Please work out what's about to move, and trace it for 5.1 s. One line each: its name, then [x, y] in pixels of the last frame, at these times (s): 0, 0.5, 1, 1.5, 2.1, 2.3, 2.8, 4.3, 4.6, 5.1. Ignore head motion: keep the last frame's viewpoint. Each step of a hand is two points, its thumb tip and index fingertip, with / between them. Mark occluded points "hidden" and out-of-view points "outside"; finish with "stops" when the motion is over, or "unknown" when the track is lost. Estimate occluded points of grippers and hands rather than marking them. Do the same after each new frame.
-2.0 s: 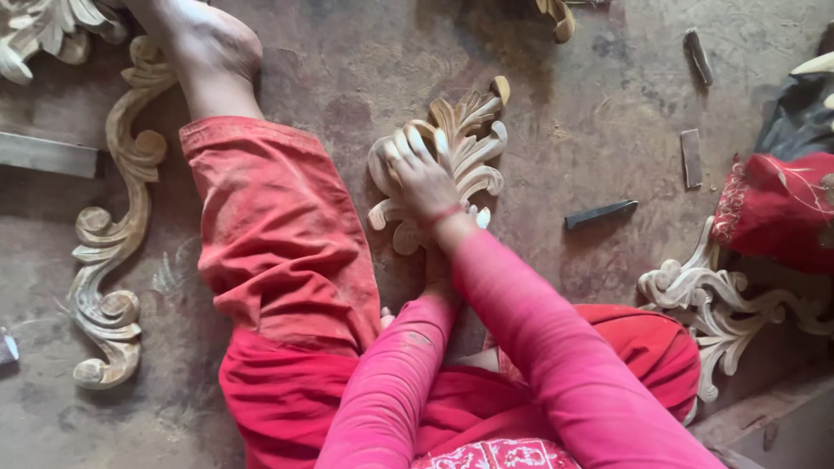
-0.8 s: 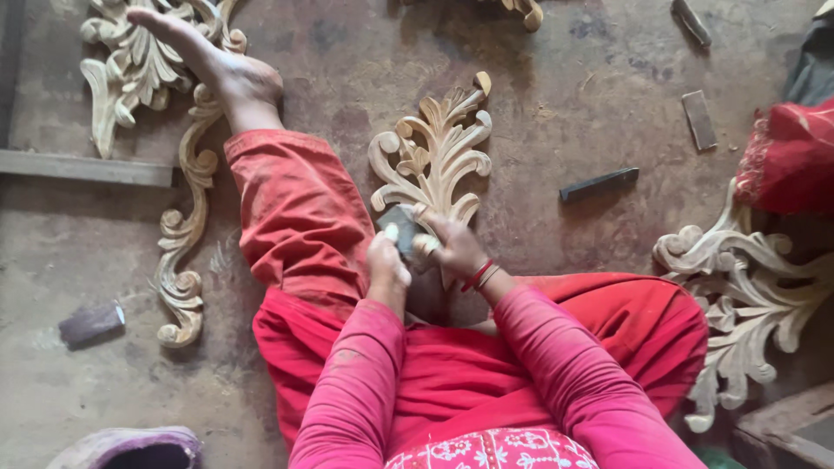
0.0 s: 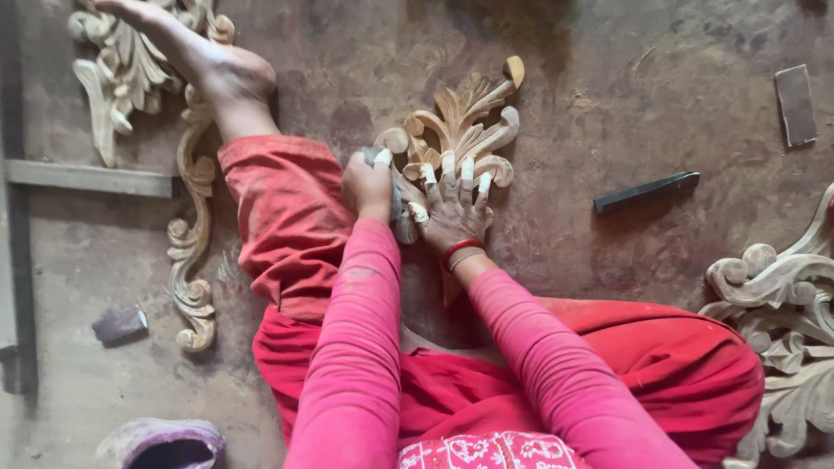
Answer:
small dark grey sandpaper piece: [388, 182] [383, 180] [381, 189] [382, 186] [384, 177] [394, 212] [374, 205] [359, 159] [357, 138] hidden
left hand: [387, 155]/[373, 164] [378, 153]/[366, 159] [375, 144]/[363, 151] [375, 144]/[366, 150] [385, 148]/[373, 154] [393, 170]/[380, 175] [353, 175]/[356, 187] [407, 203]/[384, 176] [408, 201]/[383, 175] [424, 202]/[376, 173]
right hand: [413, 204]/[427, 167] [410, 203]/[424, 166] [404, 200]/[420, 161] [405, 200]/[420, 162] [408, 197]/[424, 163] [409, 199]/[423, 164] [410, 198]/[425, 162] [353, 181]/[354, 153] [359, 175]/[358, 143] [381, 172]/[370, 159]

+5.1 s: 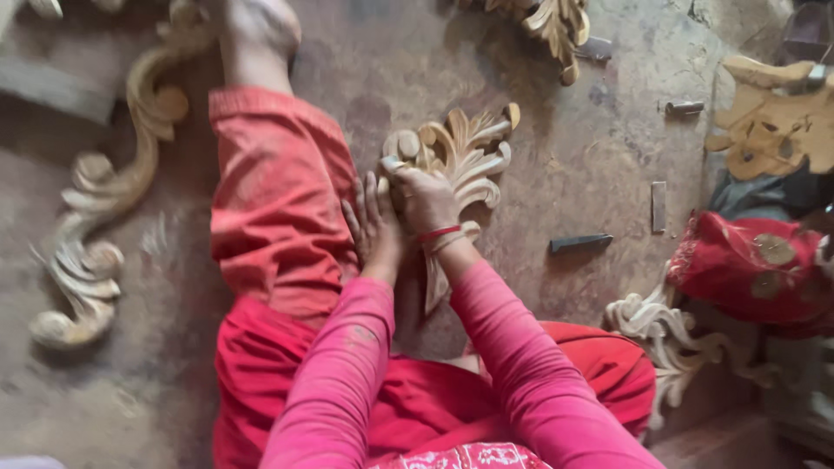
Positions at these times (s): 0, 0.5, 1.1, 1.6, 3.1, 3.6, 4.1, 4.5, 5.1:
left hand: [415, 213]/[379, 173] [437, 231]/[380, 175] [410, 215]/[376, 175] [428, 230]/[372, 176] [426, 237]/[381, 170] [428, 234]/[385, 171] [429, 235]/[382, 171] [430, 232]/[381, 165] [428, 225]/[384, 162]
right hand: [399, 172]/[392, 157] [403, 151]/[415, 141] [396, 137]/[411, 127] [392, 146]/[404, 127] [435, 227]/[433, 205] [430, 220]/[437, 192] [442, 211]/[444, 191] [440, 204]/[435, 178] [444, 184]/[430, 158]

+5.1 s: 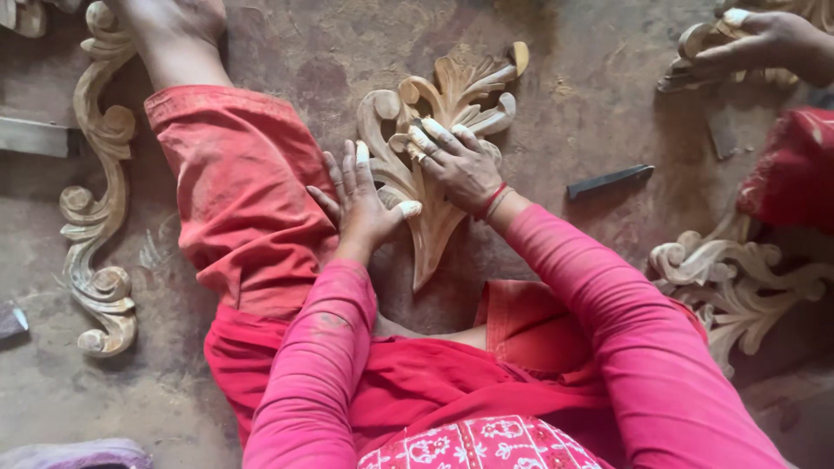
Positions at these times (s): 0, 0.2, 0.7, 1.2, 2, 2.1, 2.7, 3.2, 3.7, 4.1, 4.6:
carved wooden leaf ornament: [434, 150] [438, 145] [438, 151] [443, 173] [452, 168] [452, 170] [452, 168] [449, 160] [442, 165] [461, 160] [499, 155]
small dark grey sandpaper piece: hidden hidden hidden hidden [438, 148] [436, 155] [442, 153] [425, 134] [423, 124] [422, 212] [443, 163]
left hand: [420, 209]/[357, 149] [422, 206]/[358, 144] [417, 210]/[361, 144] [421, 222]/[369, 150] [409, 169]/[384, 150] [407, 168]/[382, 149] [403, 164]/[380, 145] [402, 162]/[379, 141] [397, 165]/[371, 147] [412, 181]/[408, 171] [455, 162]/[429, 152]
right hand: [423, 161]/[400, 136] [408, 162]/[385, 139] [430, 163]/[404, 143] [453, 193]/[438, 171] [430, 171]/[436, 145] [432, 165]/[437, 145] [426, 166]/[441, 148] [419, 152]/[442, 137] [428, 133]/[437, 120] [441, 198]/[440, 177] [446, 241]/[463, 207]

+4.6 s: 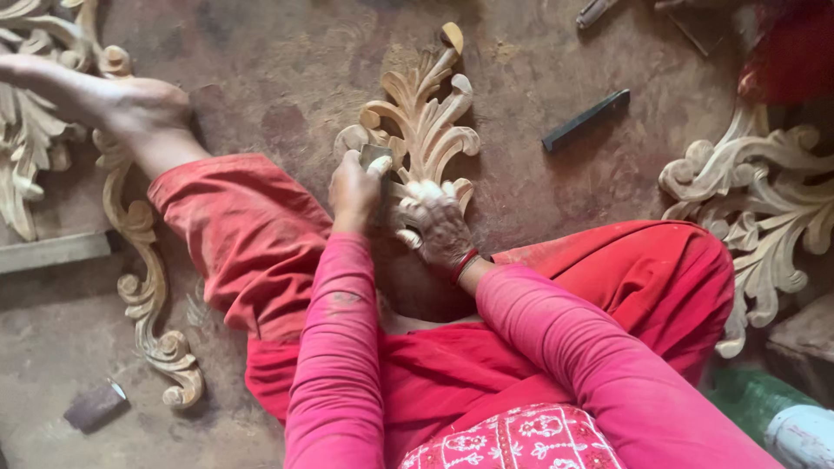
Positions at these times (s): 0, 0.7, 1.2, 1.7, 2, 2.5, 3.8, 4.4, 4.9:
carved wooden leaf ornament: [417, 141] [425, 138] [419, 146] [427, 148] [411, 154] [380, 153] [383, 162] [380, 165] [371, 173]
small dark grey sandpaper piece: [377, 163] [388, 178] [397, 189] [398, 197] [377, 202] [373, 197] hidden [359, 185] [340, 216]
left hand: [386, 158]/[363, 157] [406, 155]/[389, 157] [393, 146]/[375, 157] [387, 146]/[378, 148] [375, 167]/[369, 167] [366, 176]/[354, 180] [363, 190]/[348, 191] [369, 187]/[358, 188] [361, 192]/[348, 193]
right hand: [395, 235]/[402, 199] [401, 230]/[414, 188] [400, 238]/[410, 193] [399, 228]/[412, 186] [397, 222]/[427, 177] [392, 239]/[408, 182] [385, 239]/[407, 181] [384, 241]/[403, 183] [384, 255]/[400, 192]

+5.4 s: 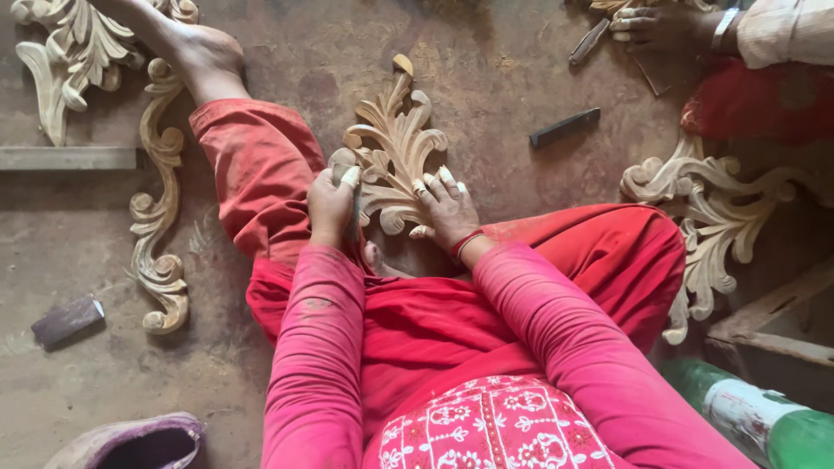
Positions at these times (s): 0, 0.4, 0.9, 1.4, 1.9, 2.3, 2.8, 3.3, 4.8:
carved wooden leaf ornament: [394, 159] [414, 183] [430, 181] [433, 173] [431, 169] [433, 170] [418, 178] [407, 181] [405, 180]
small dark grey sandpaper piece: [349, 193] hidden hidden hidden hidden hidden [410, 172] hidden [394, 169]
left hand: [355, 166]/[350, 172] [381, 177]/[373, 171] [415, 191]/[400, 187] [421, 180]/[408, 178] [425, 172]/[410, 172] [415, 189]/[414, 187] [389, 154]/[400, 166] [388, 208]/[339, 149] [402, 206]/[360, 150]
right hand: [415, 234]/[418, 181] [442, 224]/[440, 221] [418, 144]/[428, 114] [422, 145]/[431, 116] [427, 143]/[431, 115] [430, 143]/[431, 118] [406, 181]/[409, 148] [403, 198]/[403, 160] [391, 181]/[400, 164]

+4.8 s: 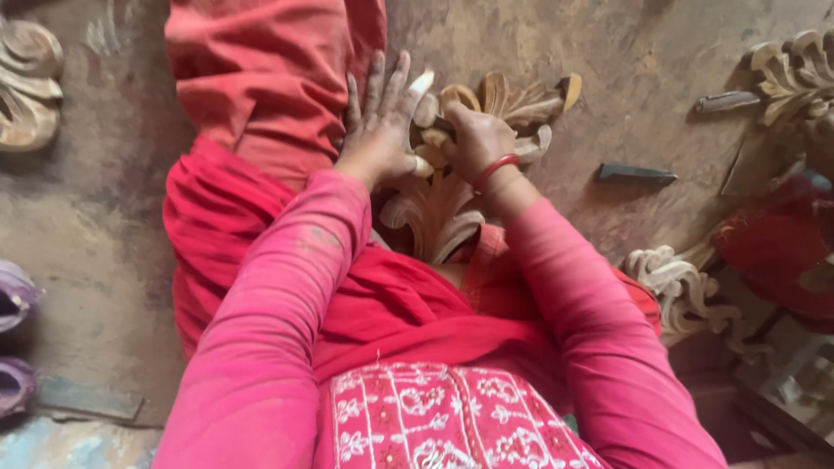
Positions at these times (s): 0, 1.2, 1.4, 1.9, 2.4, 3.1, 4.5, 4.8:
left hand: [425, 172]/[425, 74] [426, 147]/[413, 68] [419, 157]/[407, 65] [421, 165]/[408, 74] [420, 159]/[409, 70] [419, 164]/[399, 64] [400, 118]/[375, 51] [403, 135]/[372, 47]
right hand: [431, 136]/[453, 124] [438, 115]/[458, 120] [434, 99]/[458, 96] [435, 97]/[454, 96] [429, 122]/[445, 129] [432, 114]/[445, 120] [403, 105]/[418, 110] [418, 85]/[430, 88]

